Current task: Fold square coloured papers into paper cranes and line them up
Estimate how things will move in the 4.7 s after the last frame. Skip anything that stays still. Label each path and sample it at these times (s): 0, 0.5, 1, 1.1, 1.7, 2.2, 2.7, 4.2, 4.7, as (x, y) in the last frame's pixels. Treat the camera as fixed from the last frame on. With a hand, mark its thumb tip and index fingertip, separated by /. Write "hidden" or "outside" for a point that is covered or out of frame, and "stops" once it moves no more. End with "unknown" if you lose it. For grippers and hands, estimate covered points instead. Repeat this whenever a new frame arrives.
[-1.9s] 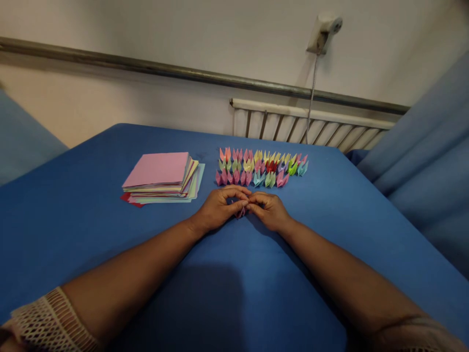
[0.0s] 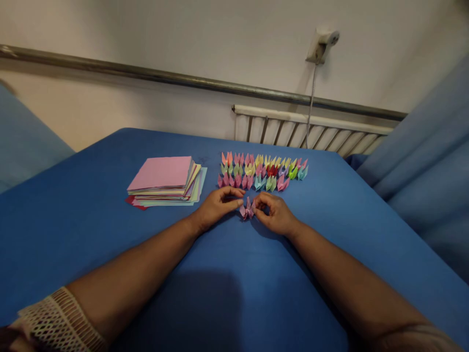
pink paper crane: (247, 210) (247, 210) (246, 210) (246, 210) (294, 187) (294, 179) stops
left hand: (244, 201)/(242, 200) (245, 203)/(242, 206) (244, 200)/(242, 208) (244, 200)/(243, 208) (245, 202)/(243, 207) (245, 202)/(243, 207) (246, 203)/(243, 208) (217, 182)/(218, 176) (176, 186)/(178, 182)
right hand: (255, 211)/(255, 212) (257, 212)/(252, 212) (256, 212)/(253, 212) (256, 212)/(253, 212) (299, 190)/(300, 191) (298, 180)/(298, 180) (297, 181)/(297, 181) (240, 229)/(233, 226) (239, 226)/(232, 224)

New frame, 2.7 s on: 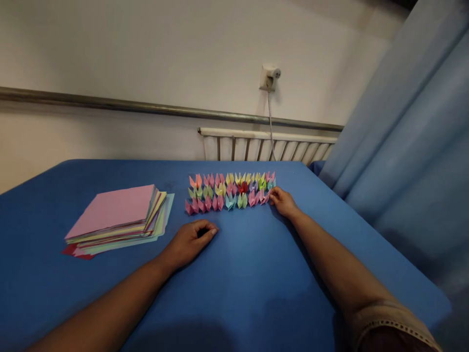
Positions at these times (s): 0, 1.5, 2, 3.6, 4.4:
pink square paper sheet: (114, 209) (114, 209) (114, 209) (122, 203) (113, 207)
left hand: (218, 230)/(217, 235) (183, 215)/(186, 208) (138, 226)/(142, 219) (123, 221)/(124, 220) (110, 210)/(108, 216)
right hand: (270, 197)/(269, 197) (214, 261)/(206, 259) (213, 258)/(205, 257) (213, 259)/(201, 263) (213, 251)/(208, 246)

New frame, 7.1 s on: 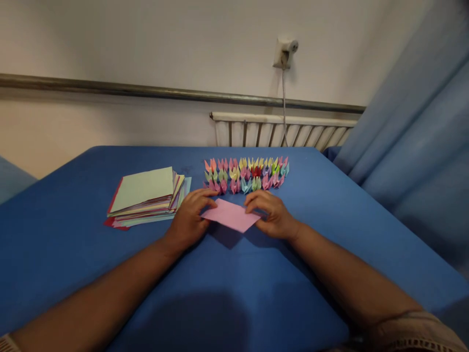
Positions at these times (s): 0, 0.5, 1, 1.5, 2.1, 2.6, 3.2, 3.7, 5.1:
pink square paper sheet: (231, 215) (230, 229) (233, 221) (233, 211) stops
left hand: (215, 214)/(217, 209) (217, 220)/(224, 219) (217, 228)/(228, 222) (223, 219)/(223, 214) (218, 215)/(215, 208) (236, 253)/(244, 224) (229, 228)/(235, 225) (223, 223)/(229, 217) (222, 220)/(220, 213)
right hand: (252, 217)/(247, 215) (247, 222)/(239, 218) (252, 228)/(246, 223) (254, 219)/(257, 221) (256, 220)/(262, 221) (255, 220)/(258, 219) (243, 220)/(248, 214) (244, 221)/(250, 215) (241, 219)/(243, 217)

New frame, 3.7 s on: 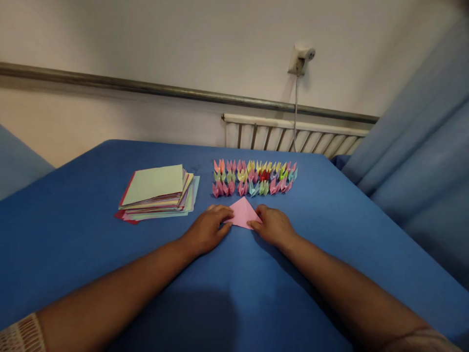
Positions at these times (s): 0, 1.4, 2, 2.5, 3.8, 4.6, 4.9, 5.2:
left hand: (230, 224)/(236, 218) (229, 221)/(227, 213) (221, 218)/(215, 207) (211, 211)/(204, 208) (230, 217)/(229, 213) (227, 208)/(225, 215) (228, 215)/(226, 210) (226, 218)/(225, 208)
right hand: (250, 223)/(256, 217) (248, 221)/(249, 219) (250, 220)/(251, 212) (250, 220)/(251, 213) (249, 213)/(250, 206) (250, 211)/(254, 217) (250, 214)/(253, 213) (246, 222)/(240, 216)

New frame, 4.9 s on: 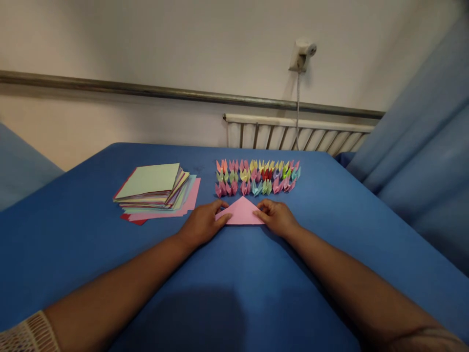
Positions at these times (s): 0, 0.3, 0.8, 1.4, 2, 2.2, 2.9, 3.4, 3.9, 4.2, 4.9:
left hand: (231, 214)/(229, 209) (229, 217)/(228, 207) (250, 271)/(245, 231) (247, 260)/(244, 221) (246, 260)/(248, 226) (245, 260)/(247, 226) (245, 255)/(240, 217) (247, 264)/(245, 226) (248, 253)/(245, 216) (243, 248)/(234, 213) (243, 256)/(239, 219)
right hand: (254, 213)/(256, 212) (249, 221)/(243, 215) (244, 238)/(238, 230) (247, 240)/(239, 228) (271, 230)/(269, 219) (235, 230)/(234, 213) (234, 248)/(238, 219) (264, 251)/(269, 224) (231, 231)/(235, 208) (229, 235)/(237, 208) (230, 237)/(238, 208)

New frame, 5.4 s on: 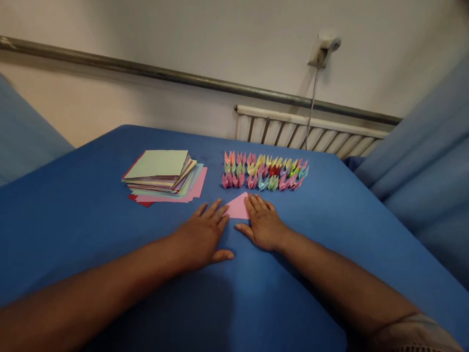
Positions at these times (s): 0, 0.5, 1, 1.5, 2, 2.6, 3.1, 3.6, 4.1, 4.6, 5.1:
pink square paper sheet: (240, 207) (244, 207) (244, 207) (245, 206) (238, 208) (240, 222) (241, 222) (242, 223) (242, 206) stops
left hand: (235, 258)/(231, 220) (242, 250)/(246, 216) (237, 230)/(236, 206) (231, 217)/(239, 211) (230, 213)/(232, 188) (222, 223)/(229, 223) (220, 218)/(227, 209) (226, 227)/(234, 222) (228, 213)/(229, 203) (227, 221)/(236, 221) (227, 220)/(234, 216)
right hand: (236, 226)/(245, 198) (237, 224)/(249, 199) (247, 214)/(259, 198) (253, 207)/(256, 206) (248, 213)/(248, 215) (250, 205)/(251, 188) (261, 211)/(250, 197) (257, 214)/(245, 206) (252, 220)/(248, 208) (249, 212)/(256, 200) (248, 215)/(256, 209)

